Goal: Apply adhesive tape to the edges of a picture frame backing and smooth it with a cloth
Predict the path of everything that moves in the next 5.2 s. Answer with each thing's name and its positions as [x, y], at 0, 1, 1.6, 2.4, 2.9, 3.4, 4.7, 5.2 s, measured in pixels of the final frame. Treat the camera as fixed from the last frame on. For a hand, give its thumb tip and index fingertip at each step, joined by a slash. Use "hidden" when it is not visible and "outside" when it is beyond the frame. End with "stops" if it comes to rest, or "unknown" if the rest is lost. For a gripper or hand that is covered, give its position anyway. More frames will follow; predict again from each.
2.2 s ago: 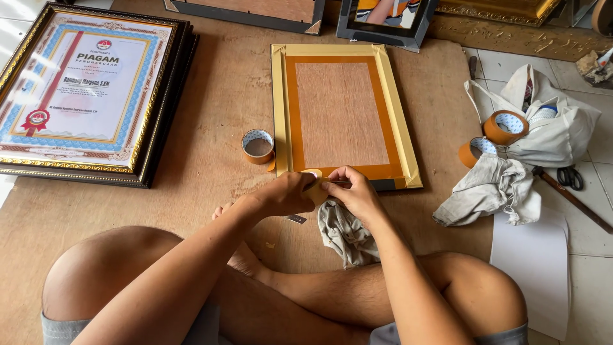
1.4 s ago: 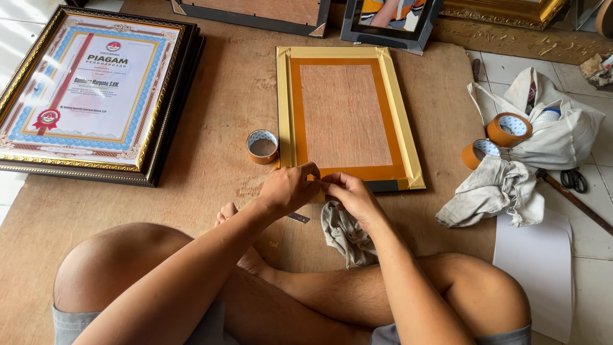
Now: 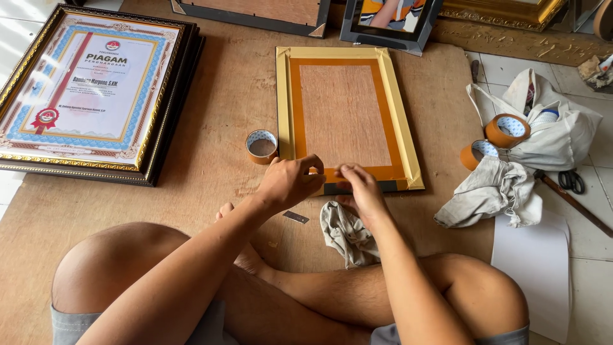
beige tape roll with pink core: [311, 179] [253, 178] [254, 192] [263, 191] [264, 191] [265, 191] [246, 181] [246, 182]
small grey wiping cloth: [346, 235] [346, 235] [346, 235] [346, 235] [346, 235] [346, 235] [346, 233] [395, 225]
left hand: [319, 180]/[319, 174] [288, 169]/[268, 154] [287, 186]/[274, 171] [288, 184]/[277, 174] [287, 184]/[276, 176] [288, 183]/[276, 175] [287, 180]/[277, 173] [280, 175]/[277, 173]
right hand: [342, 165]/[338, 171] [410, 158]/[411, 159] [403, 180]/[404, 178] [405, 180]/[406, 178] [405, 180]/[406, 179] [408, 186]/[409, 180] [337, 204]/[346, 199] [401, 187]/[398, 175]

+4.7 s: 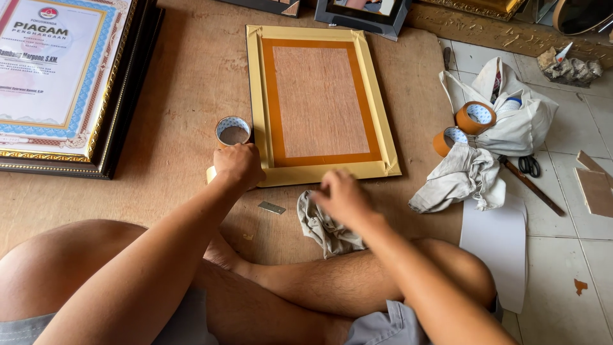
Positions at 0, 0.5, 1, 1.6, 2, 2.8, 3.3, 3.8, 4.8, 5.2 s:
small grey wiping cloth: [324, 226] [372, 215] [358, 222] [371, 217] [371, 210] [368, 209] [345, 221] [366, 201] [348, 204] [360, 196]
left hand: [261, 172]/[251, 165] [253, 167]/[250, 165] [253, 168]/[249, 166] [259, 173]/[247, 165] [261, 171]/[250, 165] [257, 165]/[251, 163] [251, 163]/[250, 163] stops
right hand: [314, 197]/[323, 191] [377, 177]/[375, 165] [305, 184]/[309, 190] [375, 193]/[375, 166] [322, 172]/[326, 177] [304, 171]/[310, 182] [341, 189]/[333, 172] [326, 189]/[320, 176] [299, 202]/[275, 195] [328, 194]/[318, 195]

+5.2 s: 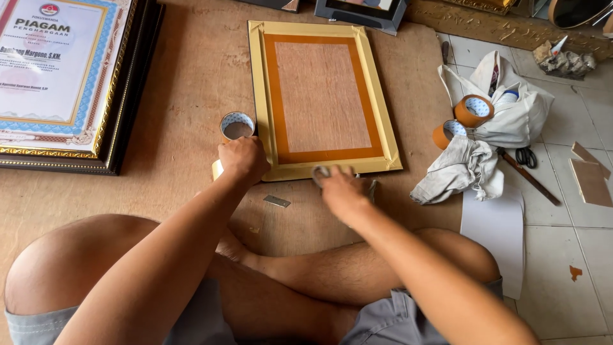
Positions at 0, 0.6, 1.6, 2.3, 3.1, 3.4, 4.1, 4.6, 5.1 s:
beige tape roll with pink core: [220, 170] [219, 171] [219, 170] [220, 171] [220, 171] [221, 169] [249, 173] stops
small grey wiping cloth: [362, 190] [373, 209] [349, 212] [332, 204] [366, 209] [349, 219] [353, 190] stops
small metal cutter blade: [277, 201] [277, 201] [277, 201] [277, 201] [277, 201] [277, 201] [284, 199] [286, 160] [282, 163]
left hand: [256, 157]/[255, 159] [259, 161]/[253, 160] [258, 161]/[254, 159] [257, 159]/[254, 158] [258, 161]/[254, 159] [273, 162]/[251, 153] [279, 156]/[268, 152] [270, 150]/[267, 148] [269, 148]/[266, 147]
right hand: [331, 188]/[321, 189] [392, 182]/[384, 165] [342, 178]/[334, 167] [287, 173]/[289, 176] [372, 186]/[367, 168] [320, 169]/[330, 171] [292, 209]/[289, 202] [282, 166]/[286, 157] [285, 171]/[281, 161]

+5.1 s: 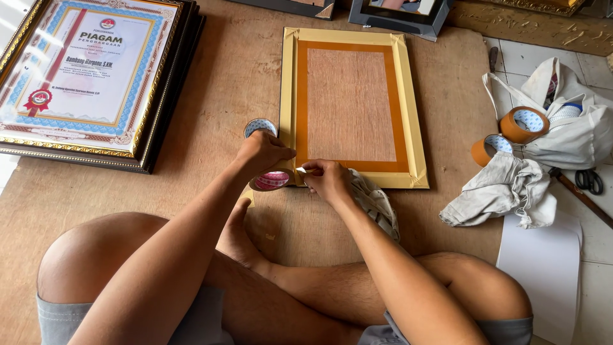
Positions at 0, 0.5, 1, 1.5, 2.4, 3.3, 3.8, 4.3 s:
small metal cutter blade: [303, 171] [302, 170] [301, 170] [303, 174] [308, 187] stops

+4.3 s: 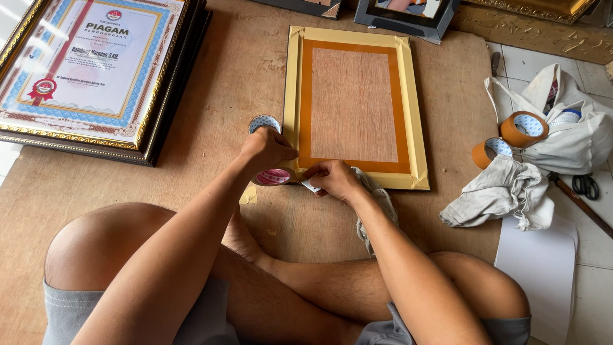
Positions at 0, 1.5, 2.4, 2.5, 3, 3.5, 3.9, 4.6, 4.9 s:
beige tape roll with pink core: [272, 174] [244, 155] [240, 164] [240, 164] [240, 164] [240, 164] [240, 164] [252, 164] [274, 151]
small grey wiping cloth: [376, 202] [376, 202] [368, 229] [377, 222] [369, 229] [363, 229] [378, 233] [378, 228] [385, 235]
small metal cutter blade: [311, 186] [306, 218] stops
left hand: [296, 155]/[293, 150] [261, 174]/[248, 164] [287, 200]/[301, 184] [289, 204]/[301, 183] [296, 197]/[297, 187] [311, 223]/[296, 187] [310, 223]/[295, 178] [267, 176]/[250, 141] [292, 163]/[277, 135]
right hand: [311, 182]/[302, 175] [317, 203]/[302, 184] [353, 185]/[358, 179] [325, 174]/[333, 179] [367, 197]/[368, 178] [372, 208]/[375, 190] [406, 200]/[413, 184] [330, 190]/[337, 173] [325, 177]/[343, 193]

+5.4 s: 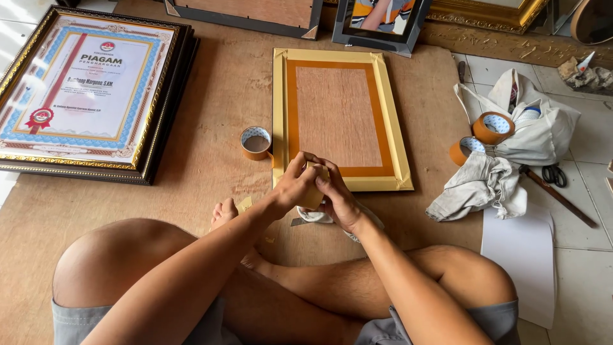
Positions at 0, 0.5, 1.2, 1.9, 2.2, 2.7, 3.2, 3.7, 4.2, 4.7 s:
beige tape roll with pink core: [312, 188] [323, 176] [352, 175] [363, 165] [358, 164] [315, 151] [216, 161] [220, 164] stops
small grey wiping cloth: [324, 215] [324, 215] [324, 215] [324, 215] [324, 215] [324, 215] [324, 215] [363, 226] [340, 206] [388, 233]
brown tape roll with blue-white core: [256, 143] [256, 143] [242, 165] [329, 171] [302, 154] [294, 148] [216, 146] stops
left hand: [323, 168]/[323, 163] [315, 153]/[319, 153] [247, 166]/[245, 165] [330, 188]/[330, 190] [312, 156]/[307, 155] [319, 167]/[307, 153] [232, 156]/[227, 152] [298, 179]/[289, 150] [280, 191]/[271, 167] [280, 192]/[267, 165]
right hand: [315, 174]/[313, 155] [341, 154]/[330, 151] [329, 187]/[336, 159] [351, 151]/[328, 155] [342, 177]/[348, 165] [321, 165]/[324, 157] [304, 185]/[305, 165] [343, 205]/[334, 203] [311, 209]/[303, 184] [385, 208]/[386, 188]

